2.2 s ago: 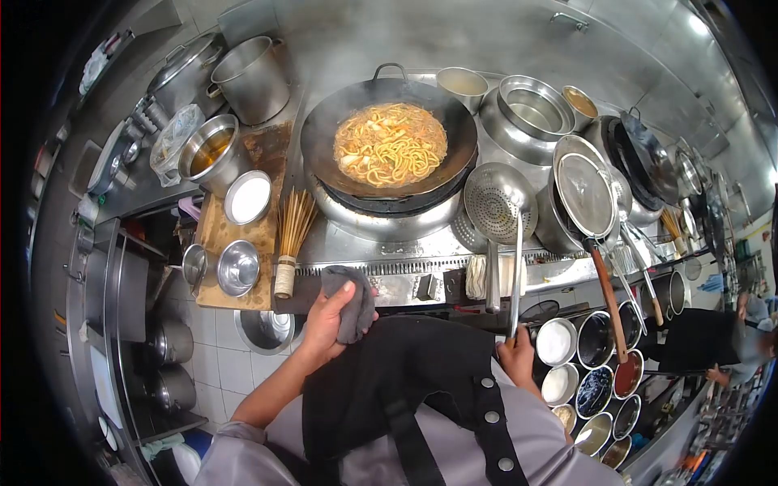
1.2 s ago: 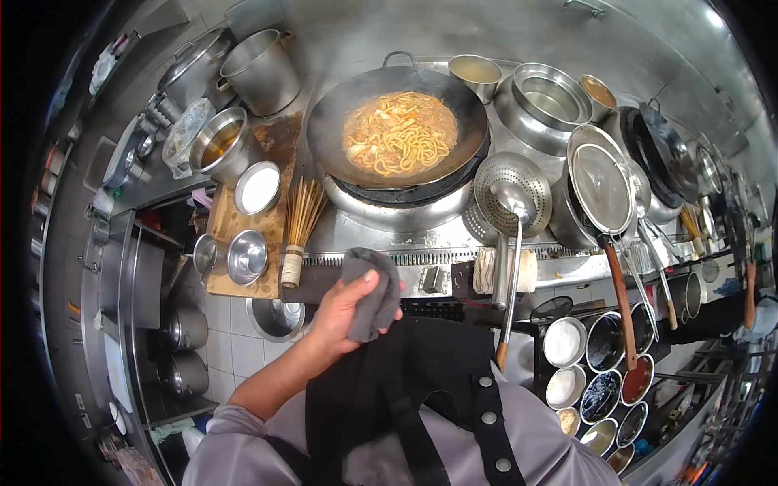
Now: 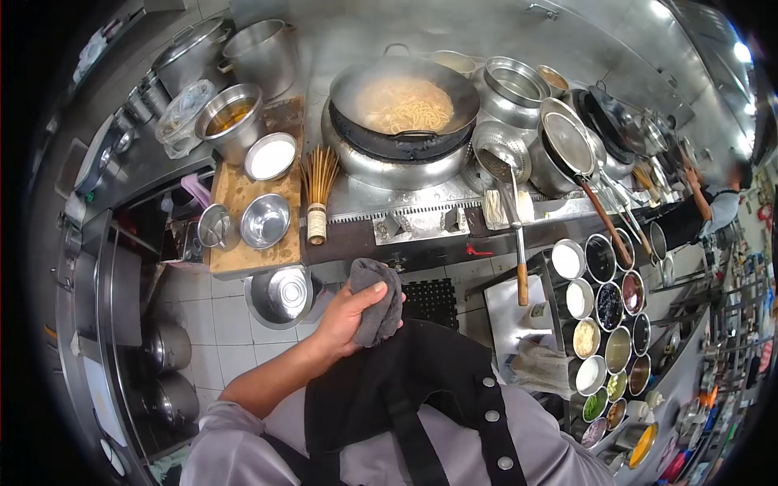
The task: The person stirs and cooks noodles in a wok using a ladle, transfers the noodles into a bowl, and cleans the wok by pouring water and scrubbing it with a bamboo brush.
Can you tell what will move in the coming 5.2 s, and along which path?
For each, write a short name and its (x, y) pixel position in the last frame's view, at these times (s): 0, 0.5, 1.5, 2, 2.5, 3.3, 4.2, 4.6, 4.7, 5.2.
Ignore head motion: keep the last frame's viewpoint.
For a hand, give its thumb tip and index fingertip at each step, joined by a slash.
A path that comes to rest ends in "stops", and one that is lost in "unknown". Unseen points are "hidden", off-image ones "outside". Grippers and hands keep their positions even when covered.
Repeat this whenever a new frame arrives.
dark grey cloth: (377, 300) (458, 300) (433, 317) stops
left hand: (382, 281)/(388, 269) (464, 281)/(457, 272) (440, 296)/(435, 285) (444, 293)/(441, 285) (441, 289)/(444, 286) (434, 284)/(443, 283) (433, 288)/(439, 283) (430, 287)/(440, 286) stops
right hand: (475, 354)/(479, 350) (503, 335)/(508, 333) (499, 352)/(501, 352) (499, 350)/(501, 350) (499, 347)/(501, 347) stops

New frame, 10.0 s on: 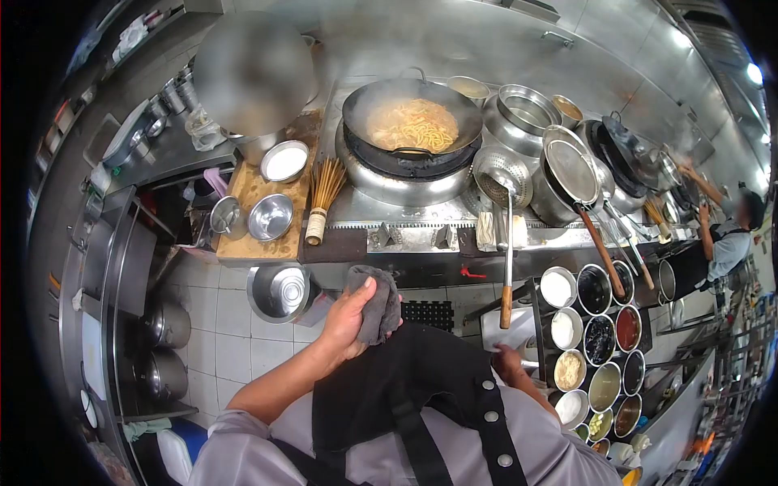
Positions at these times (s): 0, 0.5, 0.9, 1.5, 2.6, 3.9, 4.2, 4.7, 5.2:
black wok: (412, 118) (412, 118) (412, 118) (415, 117) (413, 116) (411, 140) (416, 119) (413, 114) (411, 128)
steel ladle with wooden handle: (511, 234) (499, 228) (507, 137) (467, 106) (436, 100) (468, 107) (467, 119) (457, 151) (461, 105)
dark grey cloth: (378, 304) (341, 294) (395, 189) (404, 156) (403, 156) (394, 221) (408, 176) (406, 154) (406, 198)
left hand: (367, 274)/(388, 281) (336, 269)/(349, 271) (373, 166)/(396, 173) (398, 135)/(401, 139) (399, 136)/(402, 140) (395, 193)/(397, 193) (406, 162)/(406, 165) (404, 138)/(404, 141) (405, 178)/(403, 179)
right hand: (500, 339)/(493, 343) (504, 290)/(509, 284) (514, 225)/(516, 206) (477, 158)/(476, 148) (479, 173)/(470, 150) (509, 225)/(505, 195) (503, 221)/(500, 195) (479, 265)/(485, 237) (502, 207)/(500, 180)

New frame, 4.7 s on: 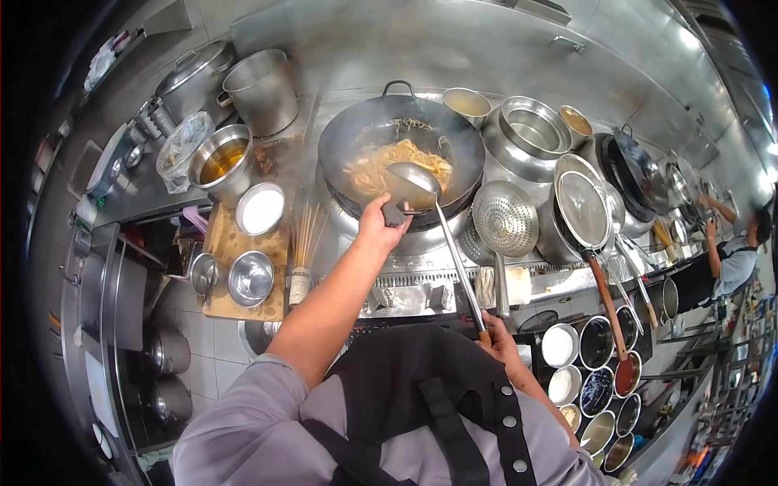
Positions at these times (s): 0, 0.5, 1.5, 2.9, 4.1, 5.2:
black wok: (401, 153) (401, 175) (398, 186) (389, 187) (398, 179) (388, 193)
steel ladle with wooden handle: (453, 253) (456, 211) (461, 224) (503, 261) (460, 218) (438, 290)
dark grey cloth: (393, 214) (393, 274) (386, 289) (388, 286) (389, 286) (357, 292)
left hand: (390, 194)/(390, 196) (392, 250)/(390, 250) (388, 262)/(385, 264) (389, 262)/(386, 263) (390, 258)/(387, 259) (363, 270)/(359, 271)
right hand: (476, 341)/(484, 311) (506, 292)/(505, 258) (502, 310)/(506, 279) (501, 361)/(511, 322) (507, 310)/(505, 272) (480, 334)/(464, 327)

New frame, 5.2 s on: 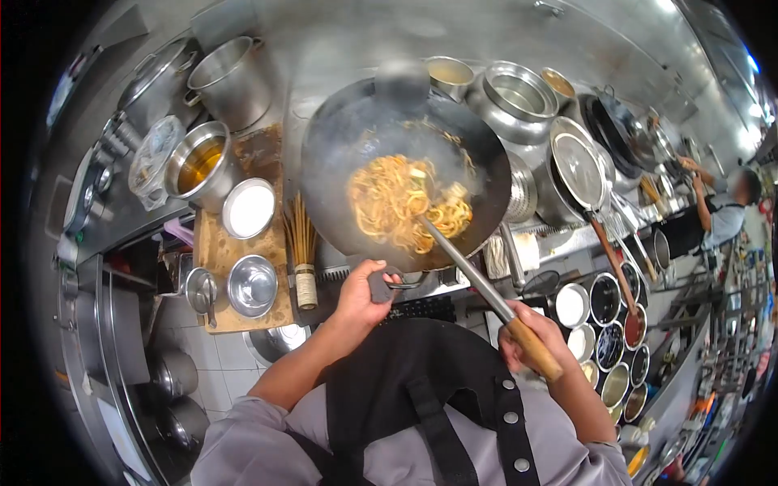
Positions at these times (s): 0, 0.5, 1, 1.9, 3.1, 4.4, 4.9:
black wok: (405, 174) (426, 175) (427, 179) (582, 376) outside outside outside
steel ladle with wooden handle: (468, 270) (473, 267) (483, 265) outside outside hidden hidden
dark grey cloth: (378, 283) (401, 292) (407, 297) (402, 411) (593, 465) (608, 467) (600, 475)
left hand: (382, 260)/(376, 261) (402, 269)/(395, 266) (409, 270)/(406, 270) (434, 399)/(435, 404) (594, 477)/(594, 477) (611, 478)/(612, 476) (604, 483)/(606, 481)
right hand: (519, 309)/(498, 304) (485, 302)/(483, 292) (520, 296)/(499, 296) outside outside unknown

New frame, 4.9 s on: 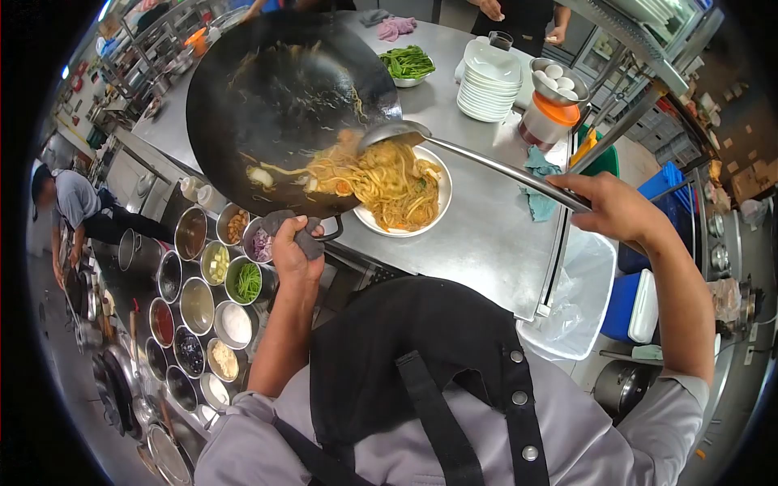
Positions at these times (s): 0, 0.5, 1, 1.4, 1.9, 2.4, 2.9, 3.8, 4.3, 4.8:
black wok: (293, 114) (299, 112) (302, 101) (301, 99) (299, 98) (299, 99) (295, 102) (298, 94) (278, 102) (268, 102)
steel ladle with wooden handle: (492, 165) (475, 144) (507, 173) (474, 160) (499, 173) (412, 158) (427, 108) (454, 182) (490, 199) (489, 183)
dark grey cloth: (299, 233) (305, 232) (307, 215) (302, 212) (297, 205) (286, 211) (283, 224) (280, 210) (268, 206) (251, 205)
left hand: (302, 215)/(299, 216) (306, 212)/(304, 212) (308, 198)/(300, 196) (304, 193)/(297, 192) (300, 186)/(290, 184) (287, 191)/(281, 190) (287, 204)/(280, 201) (285, 192)/(280, 191) (269, 186)/(264, 185) (253, 184)/(247, 184)
right hand: (583, 217)/(556, 180) (554, 200)/(531, 160) (597, 229)/(572, 192) (557, 222)/(536, 179) (591, 242)/(568, 201) (511, 213)/(480, 172) (448, 167)/(445, 131) (531, 243)/(508, 200) (568, 260)/(545, 227) (589, 250)/(557, 210)

